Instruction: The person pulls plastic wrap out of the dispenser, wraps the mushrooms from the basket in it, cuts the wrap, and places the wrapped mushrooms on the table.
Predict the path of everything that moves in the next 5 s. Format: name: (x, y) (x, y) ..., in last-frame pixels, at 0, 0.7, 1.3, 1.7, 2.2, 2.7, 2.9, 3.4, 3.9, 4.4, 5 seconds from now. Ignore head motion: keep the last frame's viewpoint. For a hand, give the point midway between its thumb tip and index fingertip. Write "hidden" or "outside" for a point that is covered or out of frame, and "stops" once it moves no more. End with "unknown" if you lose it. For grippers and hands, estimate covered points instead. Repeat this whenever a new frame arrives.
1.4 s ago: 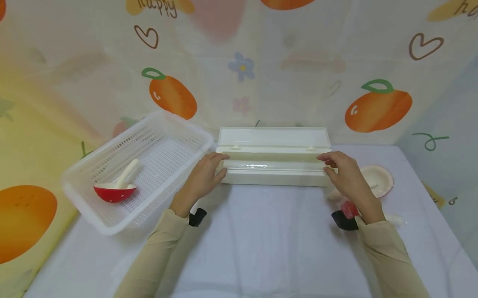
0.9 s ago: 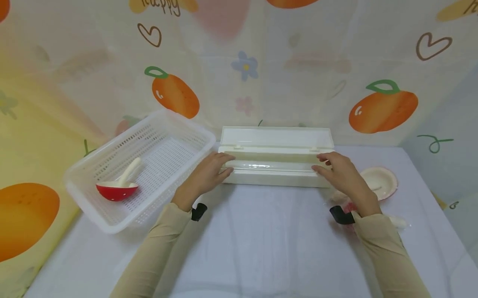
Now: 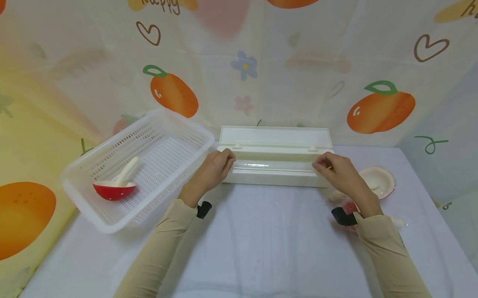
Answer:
clear plastic wrap sheet: (273, 166) (275, 166) (277, 162) (278, 161) (278, 159) (280, 159) (280, 159) (283, 158) (284, 164) (284, 173) (284, 192)
left hand: (230, 160) (230, 163) (227, 158) (226, 154) (223, 151) (221, 147) (220, 146) (217, 144) (211, 153) (207, 168) (204, 202)
right hand: (310, 166) (313, 167) (319, 164) (325, 162) (329, 158) (336, 158) (340, 158) (350, 159) (357, 167) (364, 185) (367, 217)

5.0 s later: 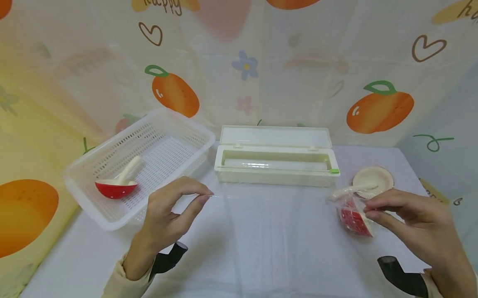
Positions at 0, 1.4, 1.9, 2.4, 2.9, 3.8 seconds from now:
clear plastic wrap sheet: (283, 189) (275, 218) (274, 220) stops
left hand: (204, 198) (219, 263) (219, 268) (215, 271) (191, 236) (133, 193)
right hand: (365, 213) (321, 276) (315, 276) (315, 274) (317, 272) (315, 266)

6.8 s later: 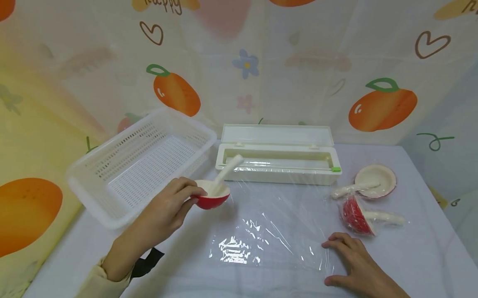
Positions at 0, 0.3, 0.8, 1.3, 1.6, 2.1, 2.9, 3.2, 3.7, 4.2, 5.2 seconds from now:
red-capped toy mushroom with white stem: (216, 189) (237, 199) (254, 204) (265, 212) (265, 213) (262, 221) (262, 221) (262, 221) (262, 221) (261, 209) (260, 200)
clear plastic wrap sheet: (275, 223) (275, 223) (275, 223) (275, 223) (275, 223) (275, 223) (275, 223) (276, 224) (275, 214) (277, 205) (276, 195)
left hand: (197, 198) (218, 205) (239, 211) (250, 216) (252, 213) (242, 214) (220, 255) (217, 252) (212, 240) (217, 219) (230, 184)
right hand: (316, 264) (316, 264) (315, 262) (314, 261) (314, 261) (315, 267) (312, 276) (314, 274) (317, 259) (323, 233) (310, 193)

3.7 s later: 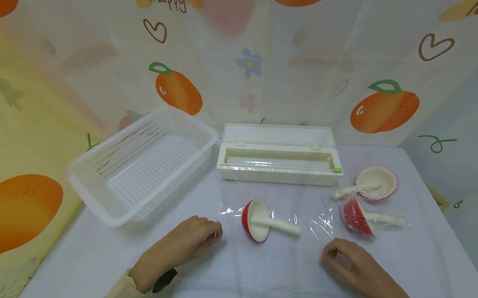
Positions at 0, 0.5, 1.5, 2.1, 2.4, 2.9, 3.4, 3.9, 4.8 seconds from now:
red-capped toy mushroom with white stem: (263, 221) (262, 209) (261, 200) (261, 204) (261, 205) (262, 204) (263, 200) (264, 197) (267, 194)
clear plastic wrap sheet: (277, 214) (279, 205) (278, 195) (277, 197) (277, 197) (277, 197) (277, 195) (278, 194) (280, 189)
left hand: (213, 239) (218, 218) (231, 184) (242, 183) (244, 186) (240, 185) (246, 190) (247, 189) (258, 193)
right hand: (318, 260) (324, 234) (312, 194) (286, 202) (277, 212) (280, 212) (281, 205) (284, 204) (293, 196)

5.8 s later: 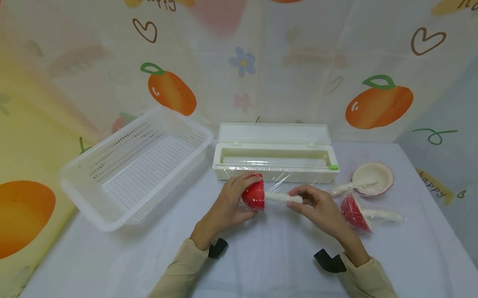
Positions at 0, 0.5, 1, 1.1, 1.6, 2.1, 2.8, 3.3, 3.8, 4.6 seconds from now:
red-capped toy mushroom with white stem: (262, 195) (265, 187) (265, 170) (265, 167) (266, 161) (266, 175) (266, 196) (267, 199) (270, 199) (273, 198)
clear plastic wrap sheet: (276, 190) (279, 185) (280, 171) (280, 168) (281, 161) (281, 173) (281, 190) (281, 194) (283, 195) (285, 196)
left hand: (255, 195) (258, 187) (258, 170) (258, 167) (256, 156) (256, 168) (258, 187) (258, 194) stops
right hand: (283, 202) (289, 192) (293, 173) (293, 170) (296, 159) (296, 171) (290, 192) (288, 197) (287, 197) (305, 182)

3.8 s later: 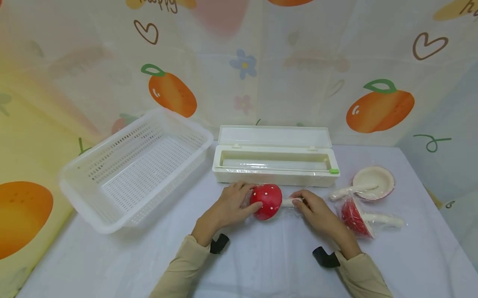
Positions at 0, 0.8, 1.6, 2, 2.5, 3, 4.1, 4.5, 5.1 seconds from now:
green sliding cutter of the wrap dispenser: (335, 171) (335, 171) (335, 171) (335, 171) (335, 171) (335, 170) (324, 170) (312, 170) (284, 168)
left hand: (255, 195) (256, 195) (275, 175) (300, 166) (321, 166) (328, 168) (318, 170) (306, 170) (278, 169)
right hand: (287, 200) (305, 185) (323, 166) (323, 168) stops

